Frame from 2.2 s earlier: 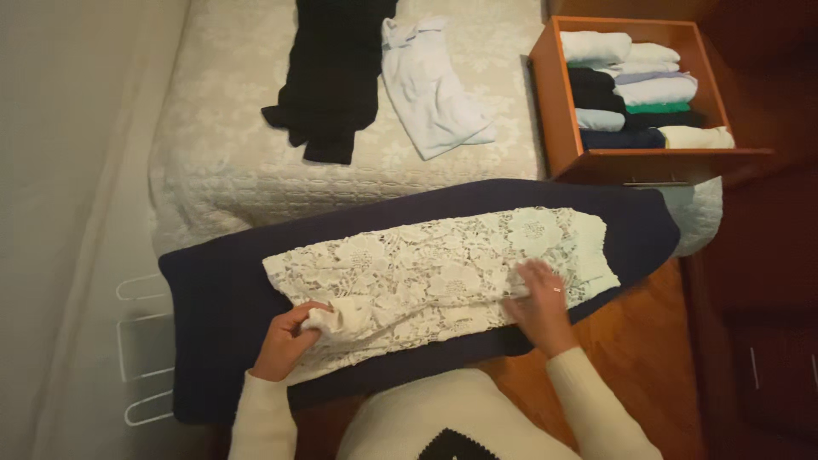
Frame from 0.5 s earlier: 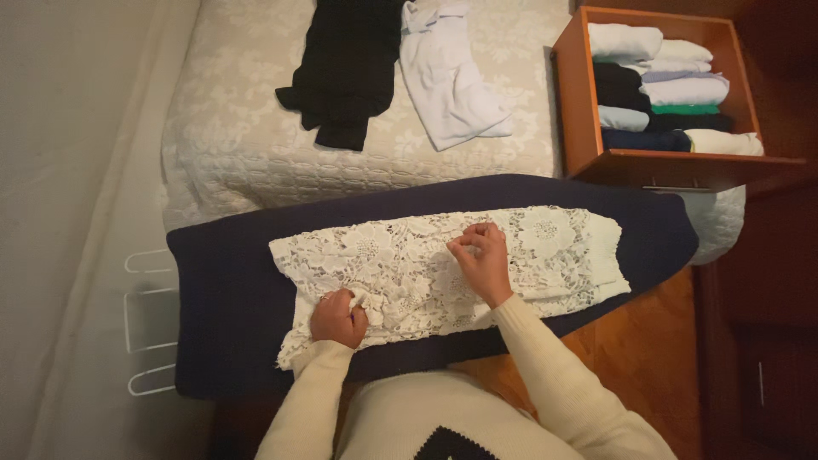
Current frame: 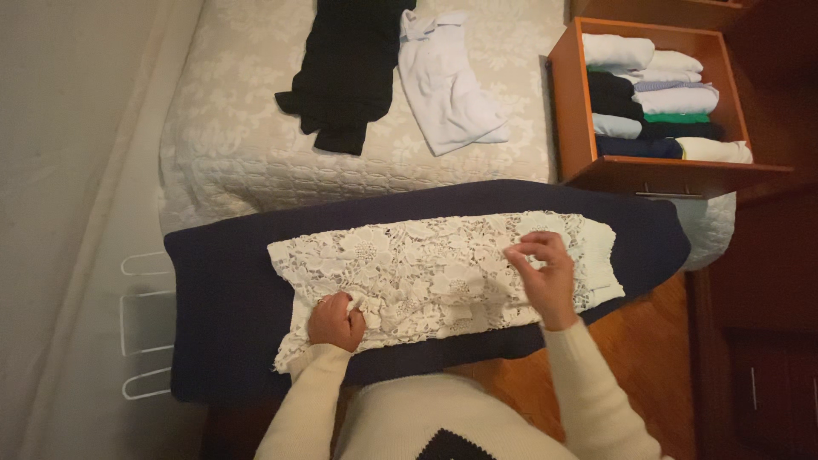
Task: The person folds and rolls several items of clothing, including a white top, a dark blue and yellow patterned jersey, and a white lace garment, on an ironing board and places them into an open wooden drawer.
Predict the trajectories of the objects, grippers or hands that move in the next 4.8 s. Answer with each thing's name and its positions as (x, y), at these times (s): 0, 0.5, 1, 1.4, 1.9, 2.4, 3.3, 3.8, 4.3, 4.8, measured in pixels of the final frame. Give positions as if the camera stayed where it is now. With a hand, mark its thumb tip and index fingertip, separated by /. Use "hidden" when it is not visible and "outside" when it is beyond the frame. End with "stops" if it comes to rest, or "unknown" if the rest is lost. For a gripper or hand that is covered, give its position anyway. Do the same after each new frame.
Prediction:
left hand: (353, 312)/(350, 307) (349, 311)/(346, 312) (349, 310)/(346, 309) (342, 316)/(341, 298) (373, 314)/(370, 282) (335, 259)/(331, 254) (423, 301)/(407, 256) (440, 318)/(408, 262) (406, 308)/(415, 287) (406, 323)/(410, 294)
right hand: (504, 253)/(510, 252) (660, 271)/(668, 272) (779, 330)/(795, 329) (524, 281)/(527, 270) (382, 318)/(388, 304) (458, 258)/(454, 260) (412, 281)/(418, 247) (467, 297)/(485, 252) (560, 291)/(550, 269) (567, 303)/(557, 291)

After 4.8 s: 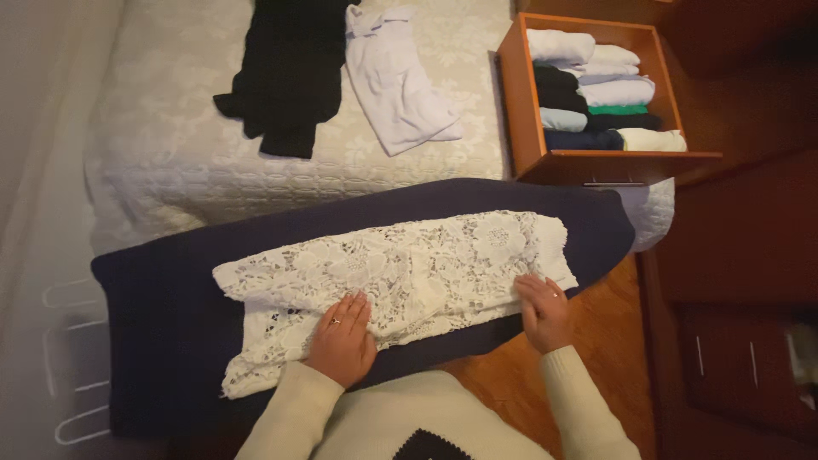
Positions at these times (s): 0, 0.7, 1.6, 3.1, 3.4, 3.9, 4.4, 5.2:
white lace garment: (396, 289) (391, 284) (386, 283) (367, 294) (368, 296) (359, 297) stops
left hand: (369, 333)/(371, 303) (440, 319)/(425, 270) (513, 244)/(496, 240) (499, 251)/(470, 241) (476, 254)/(451, 241) (469, 254)/(456, 247) (491, 269)/(450, 253) (485, 269)/(450, 257)
right hand: (526, 298)/(516, 286) (528, 259)/(556, 261) (508, 287)/(517, 255) (486, 305)/(492, 274) (487, 317)/(488, 284) (487, 276)/(486, 259) (486, 287)/(481, 261) (540, 196)/(525, 213)

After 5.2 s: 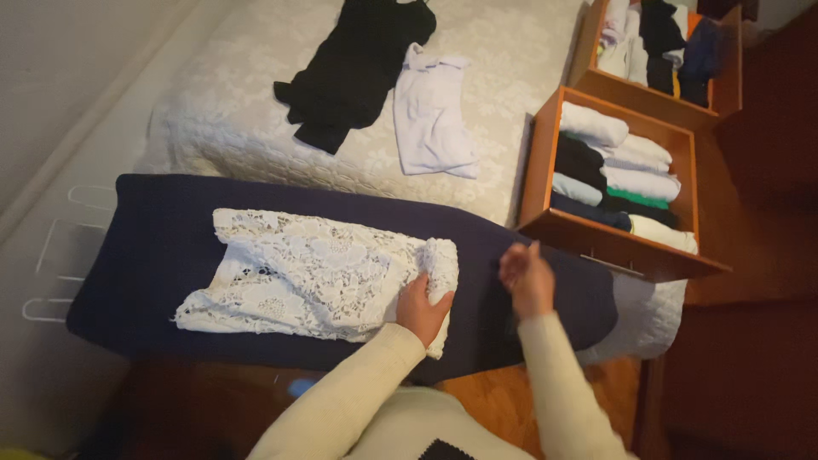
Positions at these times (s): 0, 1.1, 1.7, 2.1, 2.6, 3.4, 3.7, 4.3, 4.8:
white lace garment: (326, 277) (343, 277) (343, 280) (346, 277) (347, 283) (344, 274) (342, 277) (350, 280) (365, 284)
left hand: (454, 293)/(427, 273) (440, 294)/(423, 282) (462, 344)/(432, 301) (447, 330)/(426, 298) (425, 333)/(401, 309) (269, 199)/(268, 197) (258, 265)/(223, 266) (381, 370)/(371, 328) (373, 373)/(370, 334)
right hand: (529, 242)/(510, 254) (443, 309)/(471, 285) (432, 302)/(457, 287) (462, 284)/(454, 271) (436, 303)/(422, 293) (399, 351)/(381, 325) (392, 357)/(375, 326) (344, 202)/(367, 211) (415, 218)/(428, 195)

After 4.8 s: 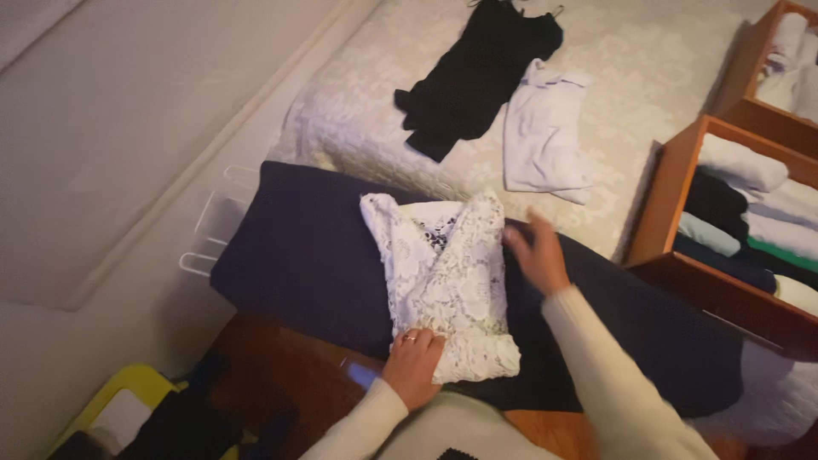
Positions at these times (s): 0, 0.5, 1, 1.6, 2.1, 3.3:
white lace garment: (445, 291) (442, 287) (443, 272) (439, 282) (438, 272) (434, 251)
left hand: (438, 380)/(442, 342) (435, 370)/(436, 342) (440, 347)/(441, 307) (453, 361)/(440, 309) (436, 337)/(437, 301) (439, 292)/(417, 242)
right hand: (505, 236)/(522, 215) (474, 376)/(462, 330) (468, 326)/(464, 299) (457, 357)/(446, 316) (452, 345)/(445, 300) (447, 295)/(432, 256)

